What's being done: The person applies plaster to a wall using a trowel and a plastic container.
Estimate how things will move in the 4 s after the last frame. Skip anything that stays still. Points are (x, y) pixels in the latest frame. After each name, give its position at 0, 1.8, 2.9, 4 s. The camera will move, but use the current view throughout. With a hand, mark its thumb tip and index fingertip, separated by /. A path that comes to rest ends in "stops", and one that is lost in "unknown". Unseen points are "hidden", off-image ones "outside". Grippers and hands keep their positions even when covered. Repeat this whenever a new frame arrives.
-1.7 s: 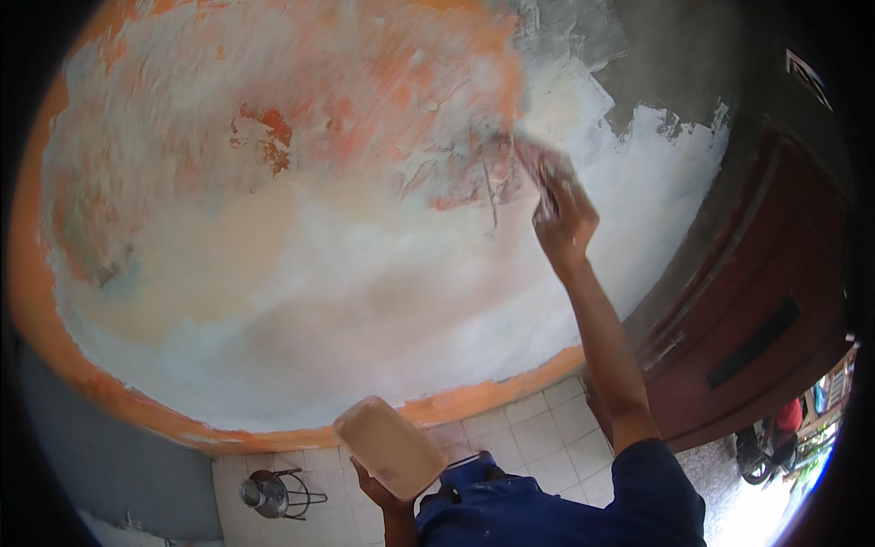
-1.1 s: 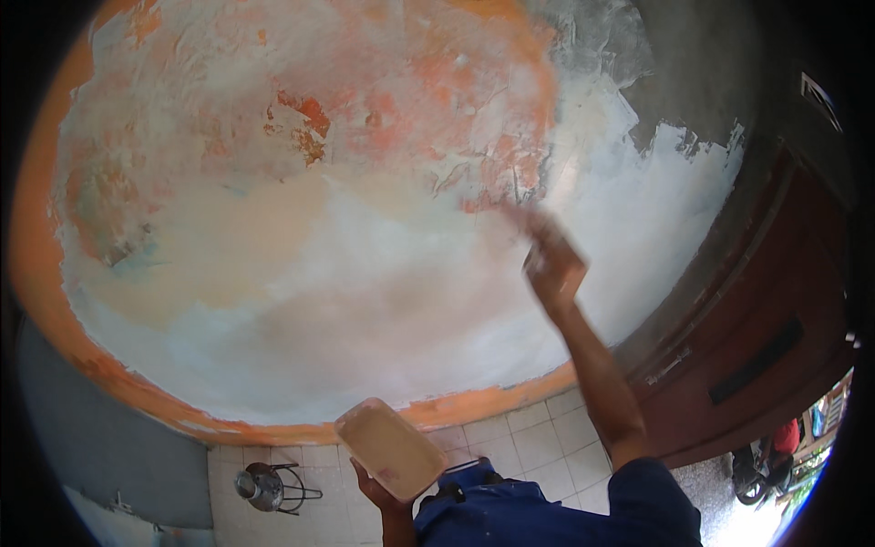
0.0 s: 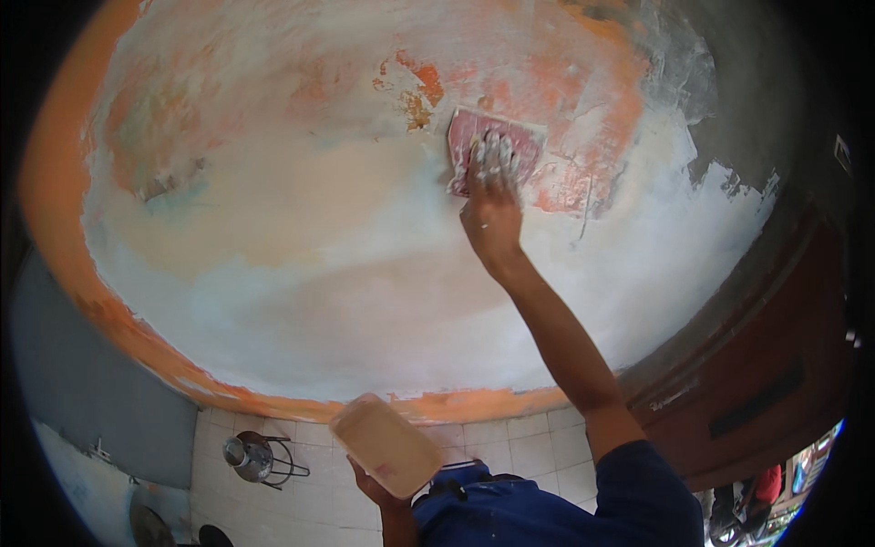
red plastic plaster scraper: (494, 148) (462, 207) (534, 185) (549, 299)
pink rectangular plaster container: (387, 444) (366, 452) (384, 443) (423, 425)
left hand: (351, 459)/(367, 433) (330, 463)/(347, 438) (349, 450)/(367, 425) (404, 433)/(405, 413)
right hand: (475, 194)/(473, 150) (475, 224)/(447, 187) (522, 212)/(516, 186) (543, 326)/(540, 300)

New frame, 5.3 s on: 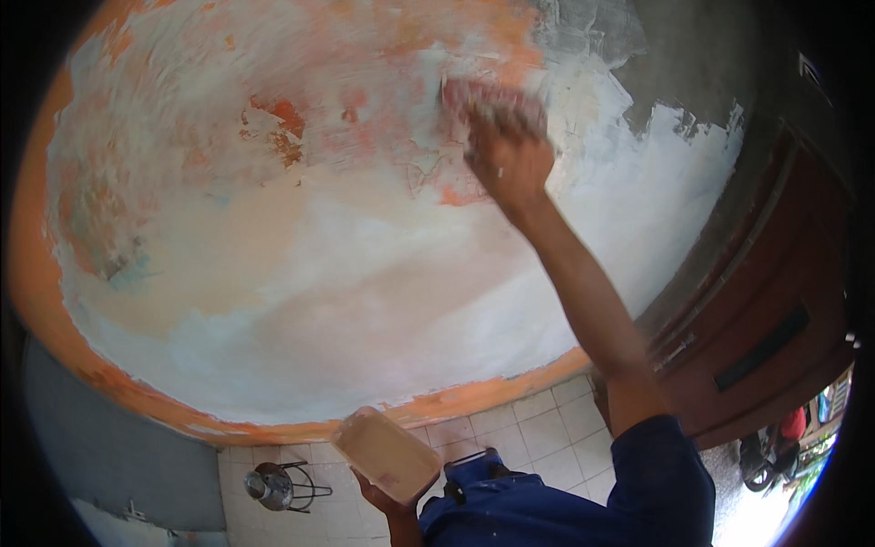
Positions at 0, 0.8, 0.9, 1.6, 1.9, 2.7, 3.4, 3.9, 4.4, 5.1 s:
red plastic plaster scraper: (492, 108) (453, 154) (448, 190) (509, 272) (508, 308) (488, 306) (521, 268) (530, 231) (498, 332) (493, 332)
left hand: (353, 467)/(369, 441) (350, 451)/(368, 426) (348, 450)/(364, 425) (345, 458)/(358, 436) (350, 459)/(362, 438) (349, 473)/(351, 451) (365, 467)/(370, 444) (360, 467)/(373, 443) (358, 475)/(362, 450) (357, 474)/(361, 452)
right hand: (479, 142)/(469, 114) (442, 176)/(436, 157) (459, 206)/(442, 181) (498, 295)/(497, 269) (512, 323)/(504, 301) (483, 328)/(478, 309) (515, 292)/(513, 267) (520, 264)/(520, 238) (500, 339)/(494, 324) (497, 357)/(483, 336)

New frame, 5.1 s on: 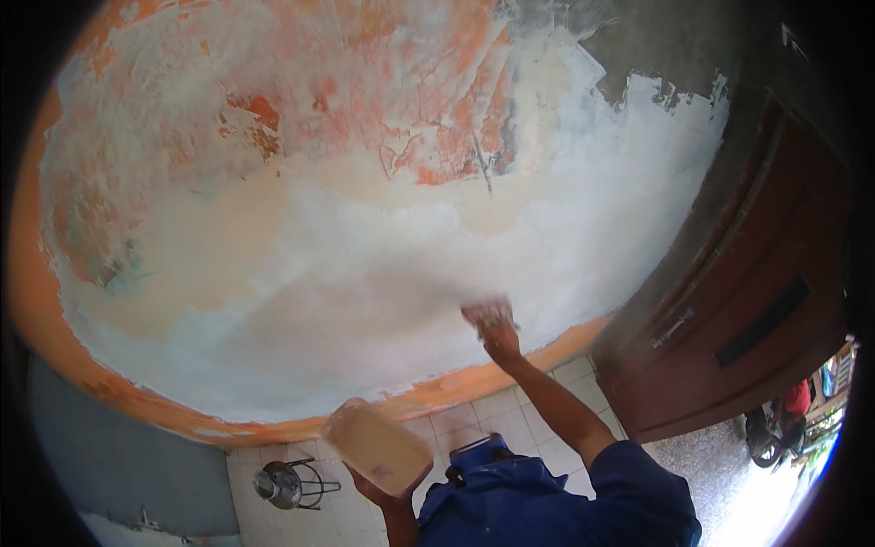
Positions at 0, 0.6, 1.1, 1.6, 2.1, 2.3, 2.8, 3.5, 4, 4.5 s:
red plastic plaster scraper: (487, 313) (513, 384) (530, 261) (480, 204) (504, 298) (528, 201) (513, 271) (486, 305) (535, 207) (501, 281)
pink rectangular plaster container: (376, 447) (424, 441) (407, 436) (397, 431) (405, 425) (408, 429) (396, 435) (403, 426) (396, 436) (391, 439)
left hand: (356, 462)/(359, 440) (381, 446)/(398, 425) (381, 448)/(382, 425) (382, 445)/(375, 422) (436, 445)/(388, 415) (422, 447)/(389, 420) (415, 451)/(377, 425) (427, 444)/(386, 418) (396, 451)/(381, 426) (388, 452)/(370, 434)
right hand: (492, 338)/(477, 318) (534, 383)/(519, 367) (528, 287)/(531, 259) (473, 246)/(465, 209) (507, 318)/(500, 297) (521, 232)/(520, 202) (520, 289)/(513, 267) (494, 323)/(482, 307) (531, 236)/(529, 210) (501, 304)/(499, 283)

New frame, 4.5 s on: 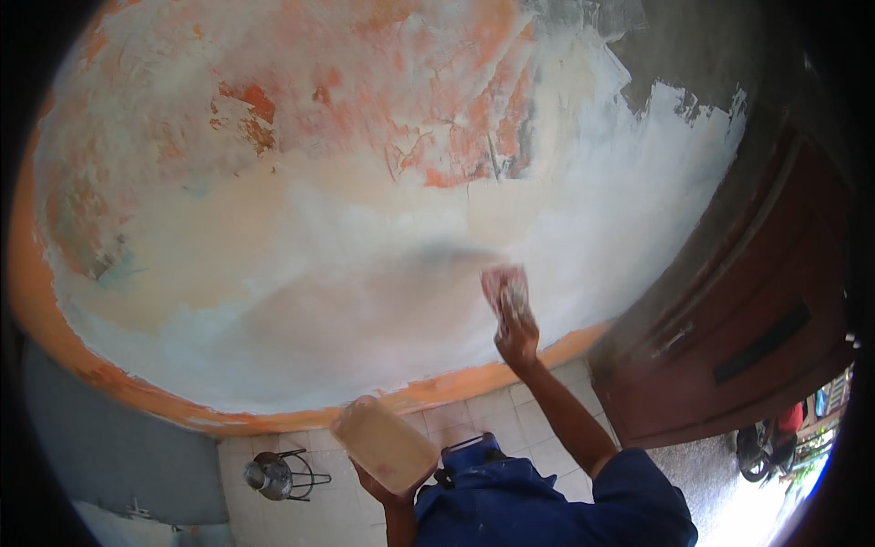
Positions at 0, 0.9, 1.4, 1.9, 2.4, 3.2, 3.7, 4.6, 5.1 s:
red plastic plaster scraper: (505, 289) (472, 241) (400, 292) (382, 269) (426, 442) (404, 464) (405, 473) (381, 498) (372, 500)
pink rectangular plaster container: (384, 444) (381, 445) (370, 452) (371, 455) (396, 451) (405, 472) (406, 468) (389, 477) (376, 479)
left hand: (382, 458)/(364, 438) (375, 460)/(371, 429) (360, 470)/(354, 440) (336, 470)/(350, 445) (350, 452)/(370, 431) (365, 467)/(377, 448) (359, 466)/(377, 447) (372, 463)/(392, 447) (372, 465)/(394, 448)
right hand: (504, 312)/(503, 291) (467, 284)/(471, 245) (409, 315)/(392, 284) (396, 305)/(377, 277) (440, 443)/(442, 423) (419, 478)/(411, 437) (422, 493)/(414, 443) (405, 524)/(391, 482) (398, 525)/(379, 481)

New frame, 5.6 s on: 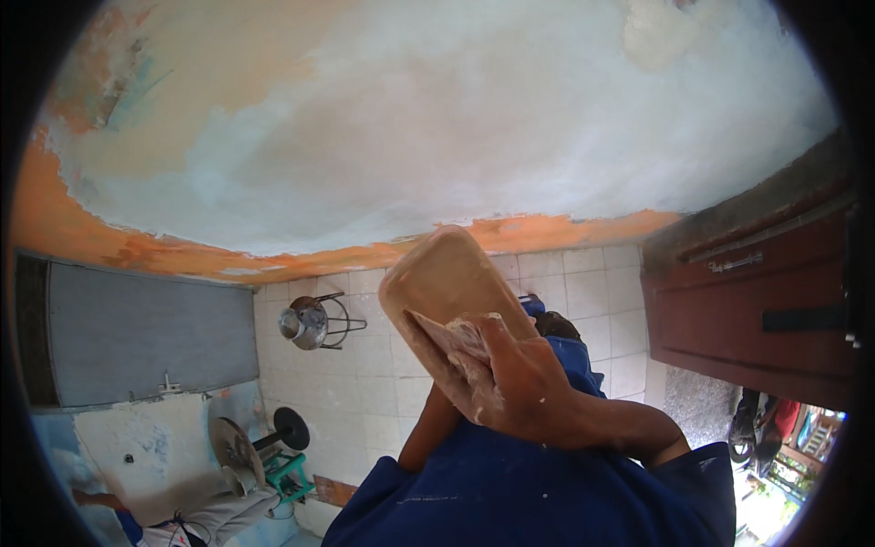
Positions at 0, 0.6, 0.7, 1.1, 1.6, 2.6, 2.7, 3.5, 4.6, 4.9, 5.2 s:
red plastic plaster scraper: (448, 345) (484, 335) (474, 351) (463, 358) (440, 342) (452, 348) (453, 350) (486, 330) (489, 288) (468, 330) (520, 306)
pink rectangular plaster container: (458, 321) (460, 331) (459, 335) (454, 337) (466, 326) (466, 335) (466, 334) (479, 334) (491, 325) stops
left hand: (453, 306)/(488, 283) (445, 312)/(480, 285) (445, 311)/(481, 284) (446, 309)/(483, 282) (446, 307)/(485, 278) (432, 317)/(468, 281) (432, 316)/(468, 280) (420, 321)/(451, 281) (417, 323)/(452, 279) (415, 327)/(445, 285) (416, 323)/(457, 279)
right hand: (464, 384)/(465, 319) (503, 374)/(511, 309) (496, 387)/(503, 317) (491, 399)/(476, 330) (459, 380)/(454, 317) (474, 399)/(468, 332) (473, 400)/(466, 330) (502, 368)/(505, 307) (491, 342)/(483, 300) (488, 367)/(470, 316) (530, 343)/(533, 283)

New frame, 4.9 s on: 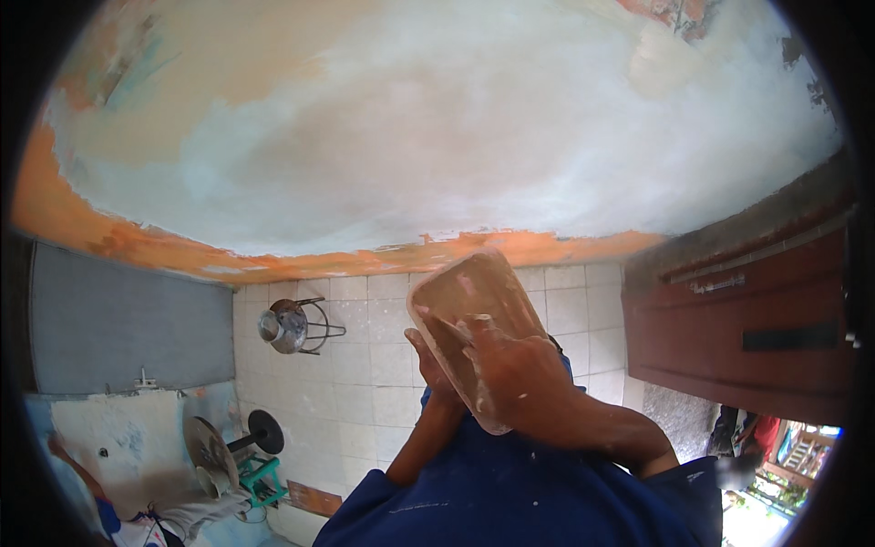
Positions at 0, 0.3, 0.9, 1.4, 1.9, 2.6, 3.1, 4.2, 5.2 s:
red plastic plaster scraper: (462, 342) (515, 320) (529, 309) (548, 327) (519, 319) (506, 303) (542, 318) (521, 311) (547, 323)
pink rectangular plaster container: (479, 338) (477, 335) (488, 333) (491, 337) (480, 339) (485, 340) (484, 339) (497, 350) (500, 350)
left hand: (404, 336)/(436, 296) (408, 333)/(451, 291) (440, 333)/(477, 298) (447, 344)/(477, 306) (442, 357)/(477, 303) (445, 352)/(478, 305) (444, 366)/(480, 301) (451, 350)/(479, 308) (462, 358)/(497, 318)
right hand: (480, 378)/(465, 328) (522, 356)/(529, 298) (529, 338)/(543, 284) (549, 348)/(566, 297) (526, 345)/(538, 290) (523, 324)/(530, 266) (547, 339)/(560, 283) (532, 333)/(541, 282) (557, 348)/(566, 297)

